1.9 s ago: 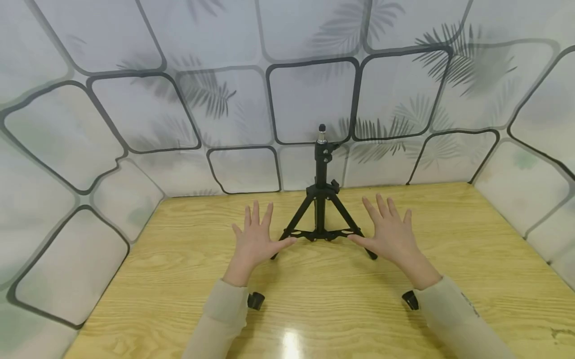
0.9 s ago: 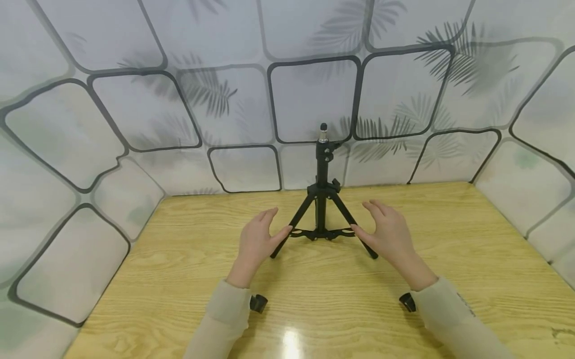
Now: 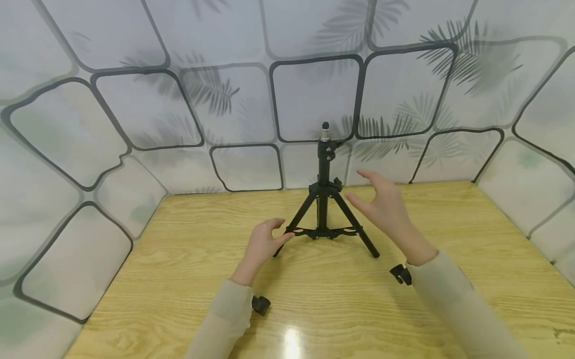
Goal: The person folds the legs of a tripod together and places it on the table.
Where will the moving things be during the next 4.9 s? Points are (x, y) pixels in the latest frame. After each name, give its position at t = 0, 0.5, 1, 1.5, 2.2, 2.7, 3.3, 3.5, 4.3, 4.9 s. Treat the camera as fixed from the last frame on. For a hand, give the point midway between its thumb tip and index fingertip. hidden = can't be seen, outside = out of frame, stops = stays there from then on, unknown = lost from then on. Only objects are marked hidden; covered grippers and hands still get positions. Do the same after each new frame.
left hand: (290, 226) (291, 230) (291, 230) (292, 230) (294, 229) (297, 227) (298, 225) (299, 224) stops
right hand: (352, 183) (344, 156) (330, 139) (325, 139) stops

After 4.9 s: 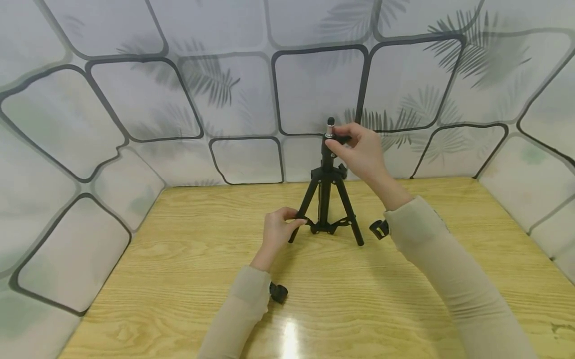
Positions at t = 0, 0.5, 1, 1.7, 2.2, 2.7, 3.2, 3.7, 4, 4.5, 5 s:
left hand: (303, 217) (304, 216) (306, 215) (307, 213) (309, 212) (311, 210) (313, 209) (316, 209) stops
right hand: (329, 137) (329, 137) (329, 138) (328, 137) (329, 138) (329, 138) (328, 137) (329, 138) (330, 137) (330, 135) (336, 153)

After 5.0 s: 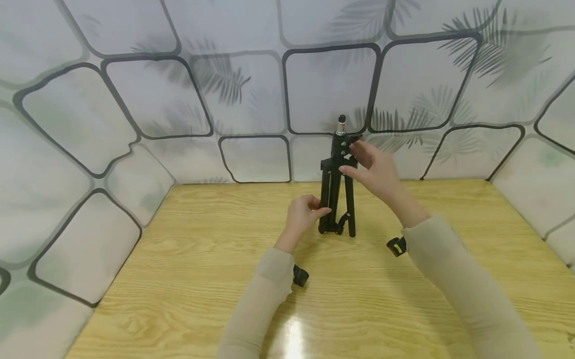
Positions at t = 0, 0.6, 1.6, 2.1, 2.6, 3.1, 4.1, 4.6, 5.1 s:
right hand: (347, 153) (351, 183) (350, 207) (349, 207) (347, 206) (347, 206) (343, 203) (352, 198) (353, 196)

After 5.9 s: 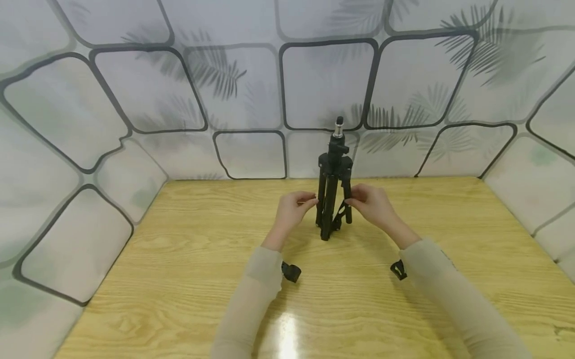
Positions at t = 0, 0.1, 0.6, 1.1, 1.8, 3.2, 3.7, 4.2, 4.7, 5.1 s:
left hand: (317, 198) (317, 199) (320, 205) (321, 203) (321, 204) (321, 204) (321, 204) (321, 203) (314, 187) (320, 144)
right hand: (345, 198) (345, 199) (344, 204) (343, 204) (341, 203) (335, 211) (334, 222) stops

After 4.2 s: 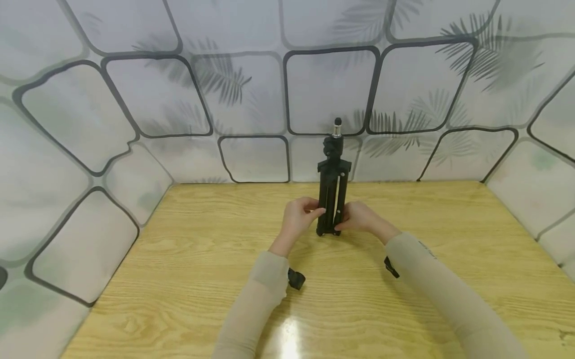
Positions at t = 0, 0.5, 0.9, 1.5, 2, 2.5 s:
black tripod: (332, 185) (332, 185) (331, 185) (332, 185) (319, 187) (315, 211)
left hand: (324, 206) (317, 190) (322, 147) (338, 129) (289, 144) (259, 198)
right hand: (336, 225) (337, 225) (336, 225) (337, 226) (352, 222) (361, 215)

